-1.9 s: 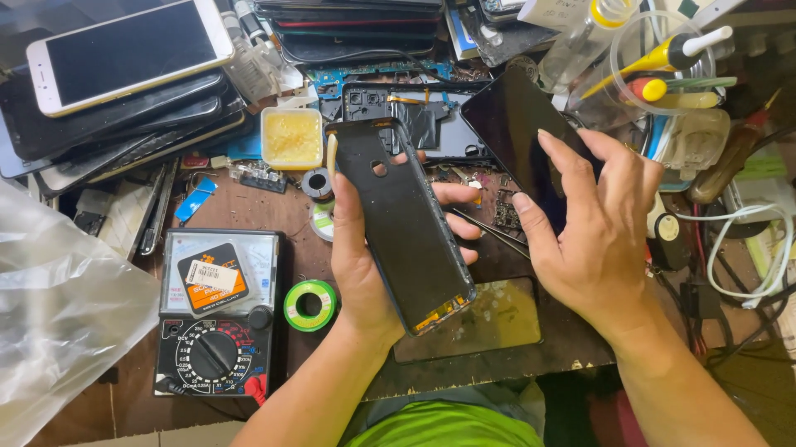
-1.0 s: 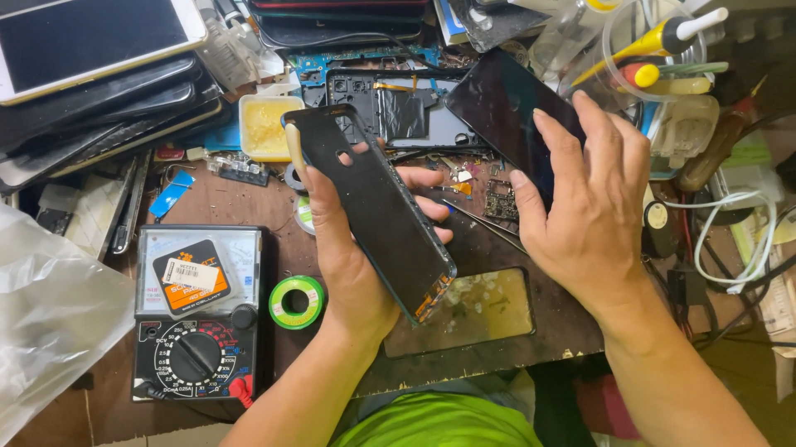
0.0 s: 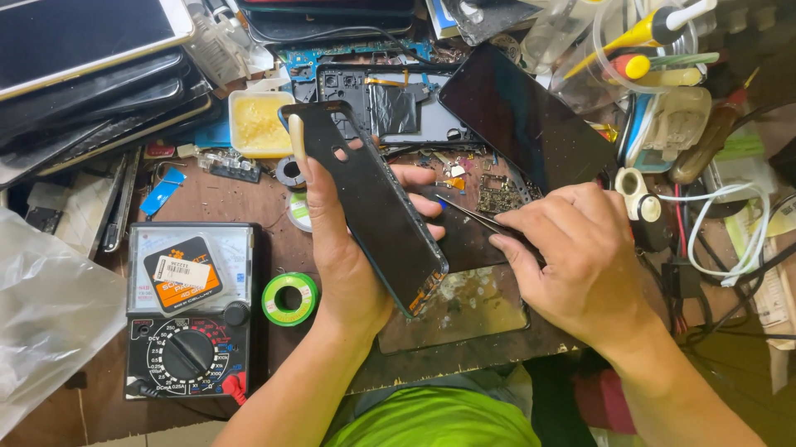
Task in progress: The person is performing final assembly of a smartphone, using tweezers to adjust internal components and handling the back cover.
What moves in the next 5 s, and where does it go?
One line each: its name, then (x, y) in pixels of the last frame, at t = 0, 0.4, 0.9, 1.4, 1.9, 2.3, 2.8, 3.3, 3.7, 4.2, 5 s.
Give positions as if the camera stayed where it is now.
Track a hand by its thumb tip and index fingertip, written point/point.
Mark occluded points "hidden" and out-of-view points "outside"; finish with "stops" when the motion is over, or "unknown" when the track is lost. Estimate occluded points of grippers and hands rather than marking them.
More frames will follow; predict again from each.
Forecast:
black phone back cover: (367, 207) (366, 203) (382, 207) stops
metal tweezers: (504, 228) (492, 219) (516, 112) (508, 138) (498, 156) (495, 161) (496, 160) (495, 162) (493, 161) (495, 161) (489, 152)
left hand: (309, 169)/(391, 153) (310, 172)/(398, 151) (332, 169)/(423, 164) (341, 162)/(409, 151) (336, 161)/(423, 176) (338, 158)/(426, 175) (338, 157)/(419, 170) (338, 156)/(422, 172) stops
right hand: (496, 231)/(503, 225) (495, 214)/(498, 219) (489, 155)/(518, 129) (479, 149)/(506, 135) (463, 163)/(482, 152) (462, 167)/(480, 159) (466, 164)/(488, 157) (462, 170)/(485, 158) (461, 169)/(484, 158) (462, 170)/(484, 160) (453, 162)/(472, 149)

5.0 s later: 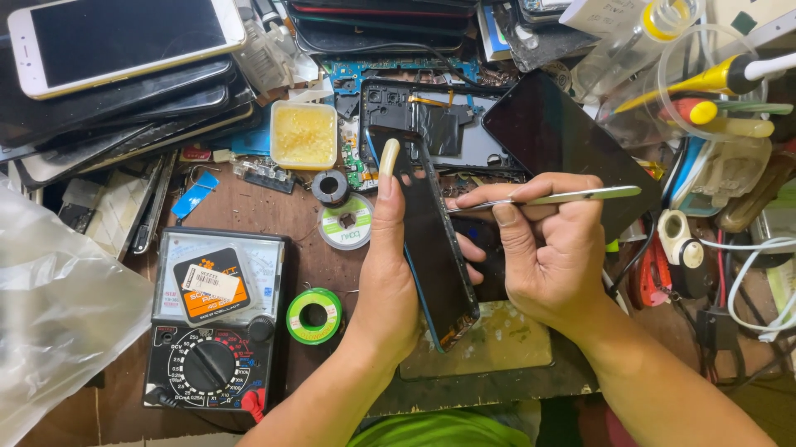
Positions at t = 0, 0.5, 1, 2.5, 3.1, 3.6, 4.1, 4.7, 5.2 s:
metal tweezers: (546, 200) (563, 193) (554, 205) (591, 208) (614, 234) (603, 227) (584, 226) (576, 225) (581, 219)
left hand: (382, 183)/(464, 211) (378, 182)/(468, 198) (376, 182)/(458, 200) (357, 179)/(448, 167) (354, 181)/(465, 164) (359, 184)/(461, 162) (384, 193)/(448, 168) (384, 191)/(446, 166) (401, 192)/(438, 161)
right hand: (504, 204)/(524, 192) (526, 200)/(552, 191) (511, 207)/(516, 192) (549, 209)/(581, 206) (561, 225)/(593, 223) (555, 222)/(579, 217) (538, 221)/(560, 217) (535, 223)/(556, 219) (534, 218)/(566, 212)

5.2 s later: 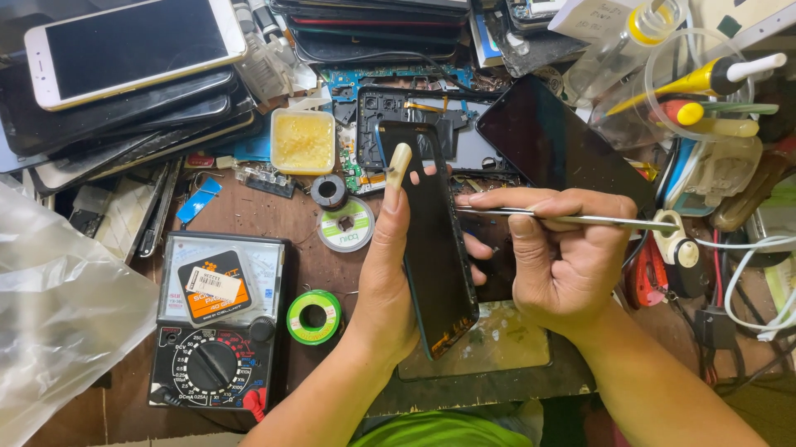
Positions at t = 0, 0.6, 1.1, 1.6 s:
left hand: (394, 194)/(432, 164) (400, 195)/(443, 170) (395, 191)/(451, 174) (389, 189)/(449, 177)
right hand: (522, 217)/(553, 211) (516, 209)/(516, 208) (520, 208)/(538, 199) (519, 206)/(514, 206)

